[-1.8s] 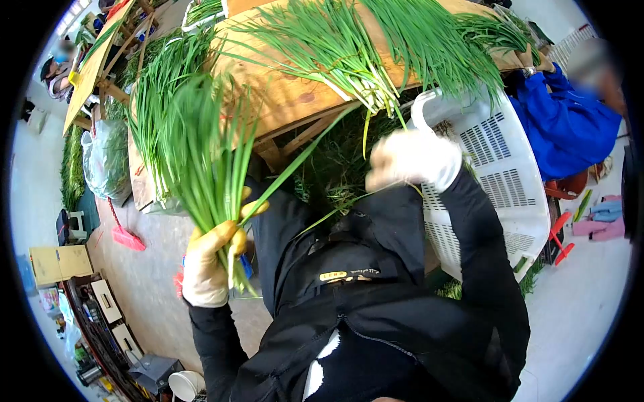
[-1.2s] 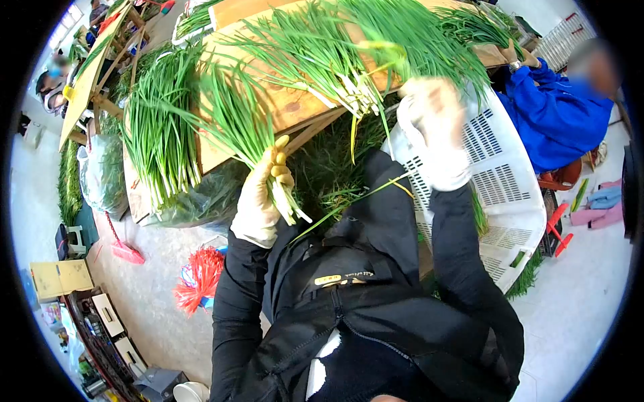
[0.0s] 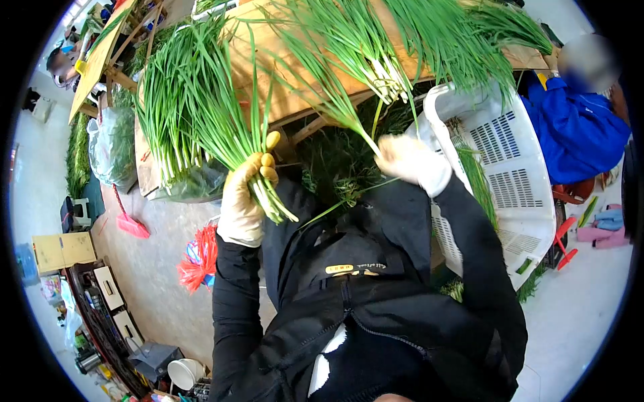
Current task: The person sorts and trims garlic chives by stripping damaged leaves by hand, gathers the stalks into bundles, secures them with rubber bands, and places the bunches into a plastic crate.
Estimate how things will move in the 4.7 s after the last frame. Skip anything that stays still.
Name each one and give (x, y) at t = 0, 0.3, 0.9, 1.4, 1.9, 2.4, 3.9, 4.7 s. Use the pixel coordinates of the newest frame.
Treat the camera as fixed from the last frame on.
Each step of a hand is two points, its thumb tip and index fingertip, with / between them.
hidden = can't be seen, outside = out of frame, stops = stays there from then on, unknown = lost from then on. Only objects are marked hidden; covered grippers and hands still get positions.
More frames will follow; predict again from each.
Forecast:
thick bunch of garlic chives: (229, 131) (238, 124) (244, 105) (234, 101) (236, 100) (262, 114) (307, 132) outside
garlic chive stalk: (334, 95) (368, 205) (402, 178) (442, 72) (362, 84) (308, 98) hidden hidden
left hand: (253, 160)/(269, 143) (254, 142)/(270, 130) (256, 119)/(280, 112) (252, 127)/(273, 119) (258, 127)/(276, 120) (296, 155)/(309, 136) (341, 202)/(346, 182) (288, 61)/(241, 26)
right hand: (378, 159)/(388, 158) (447, 228)/(450, 229) (486, 110)/(502, 142) (528, 3)/(503, 13) unknown

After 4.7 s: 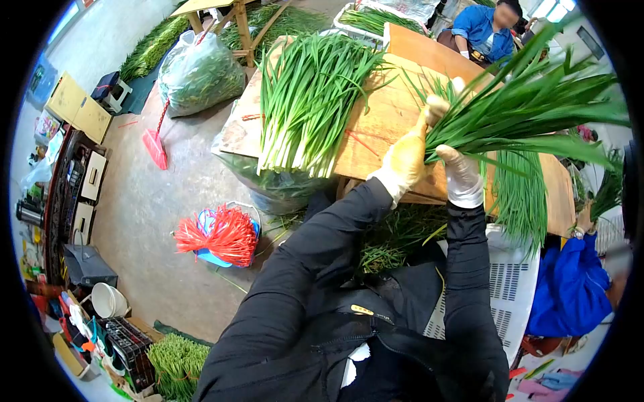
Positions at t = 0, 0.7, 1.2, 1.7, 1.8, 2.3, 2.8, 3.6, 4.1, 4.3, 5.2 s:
thick bunch of garlic chives: (503, 113) (327, 95) (323, 98) (310, 109) hidden hidden hidden hidden hidden hidden hidden
large pile of trimmed garlic chives: (307, 103) (307, 103) (307, 103) (307, 106) (312, 103) (320, 91) (311, 94) (328, 104) (333, 103) stops
left hand: (438, 157)/(434, 108) (290, 106)/(286, 82) (313, 91)/(318, 74) (303, 102)/(304, 81) (317, 108)/(320, 79) (332, 119)/(347, 91) (330, 142)/(339, 103) (332, 134)/(345, 98) (432, 205)/(440, 188) (429, 224)/(432, 215) (407, 195)/(412, 194)
right hand: (442, 144)/(452, 93) (324, 64)/(316, 55) (319, 76)/(313, 66) (335, 73)/(355, 58) (345, 90)/(360, 73) (317, 126)/(348, 110) (346, 78)/(351, 74) (416, 250)/(411, 230) (474, 193)/(476, 199) (496, 188)/(494, 191) (463, 228)/(464, 235)

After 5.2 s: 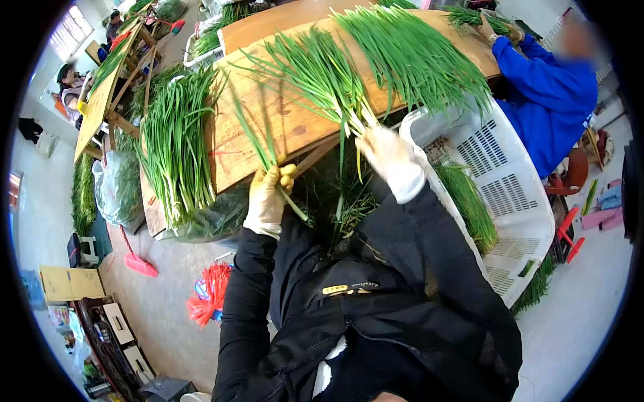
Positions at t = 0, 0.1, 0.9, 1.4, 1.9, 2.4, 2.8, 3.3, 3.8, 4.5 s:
small bunch of garlic chives: (264, 153) (273, 146) (280, 160) (280, 159) (273, 159) (271, 158) (270, 156) (249, 149) (241, 149) (255, 150)
garlic chive stalk: hidden hidden (303, 165) (306, 168) (297, 171) (294, 172) (301, 163) (273, 161) hidden hidden
left hand: (273, 165)/(281, 159) (283, 163)/(292, 160) (295, 178)/(296, 177) (296, 179)/(298, 179) (286, 183)/(289, 181) (288, 178)/(292, 169) (292, 169)/(293, 161) (265, 163)/(272, 156) (261, 167)/(275, 165) (271, 161)/(279, 153)
right hand: (354, 146)/(366, 150) (356, 122)/(365, 123) (316, 191)/(326, 193) (306, 121)/(308, 121) (333, 67)/(329, 73) (289, 205)/(311, 200) (308, 176)/(317, 178) (378, 207)/(385, 204) (366, 158)/(367, 168) (374, 111)/(379, 115)

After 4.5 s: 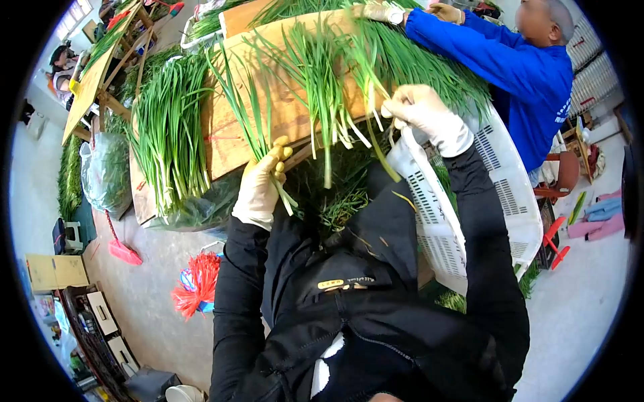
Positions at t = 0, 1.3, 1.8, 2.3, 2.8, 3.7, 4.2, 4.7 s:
small bunch of garlic chives: (258, 136) (264, 135) (247, 126) (271, 120) (253, 124) (220, 124) (249, 117) (285, 132)
garlic chive stalk: hidden (334, 142) (334, 142) (334, 142) (358, 151) (362, 158) (392, 134) (322, 144)
left hand: (275, 149)/(282, 141) (277, 144)/(288, 140) (262, 129)/(270, 123) (290, 130)/(299, 126) (270, 126)/(281, 124) (238, 129)/(244, 120) (263, 136)/(274, 129) (305, 151)/(307, 148)
right hand: (386, 105)/(390, 111) (314, 156)/(311, 163) (343, 157)/(342, 171) (329, 158)/(322, 130) (341, 202)/(351, 196) (406, 226)/(400, 214) (394, 170)/(377, 171) (326, 188)/(351, 179)

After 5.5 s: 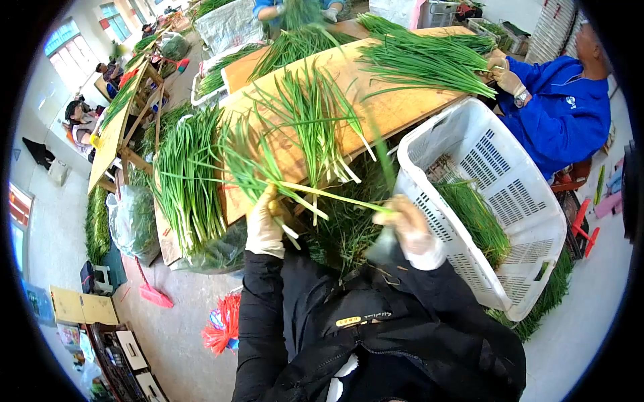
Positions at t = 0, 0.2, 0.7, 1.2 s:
small bunch of garlic chives: (259, 176) (238, 177) (272, 168) (289, 179)
left hand: (269, 187)/(272, 185) (251, 181)/(255, 179) (292, 187)/(287, 182) (312, 213)/(313, 203)
right hand: (394, 217)/(383, 216) (428, 247)/(425, 249) (318, 227)/(322, 217) (319, 224)/(323, 225)

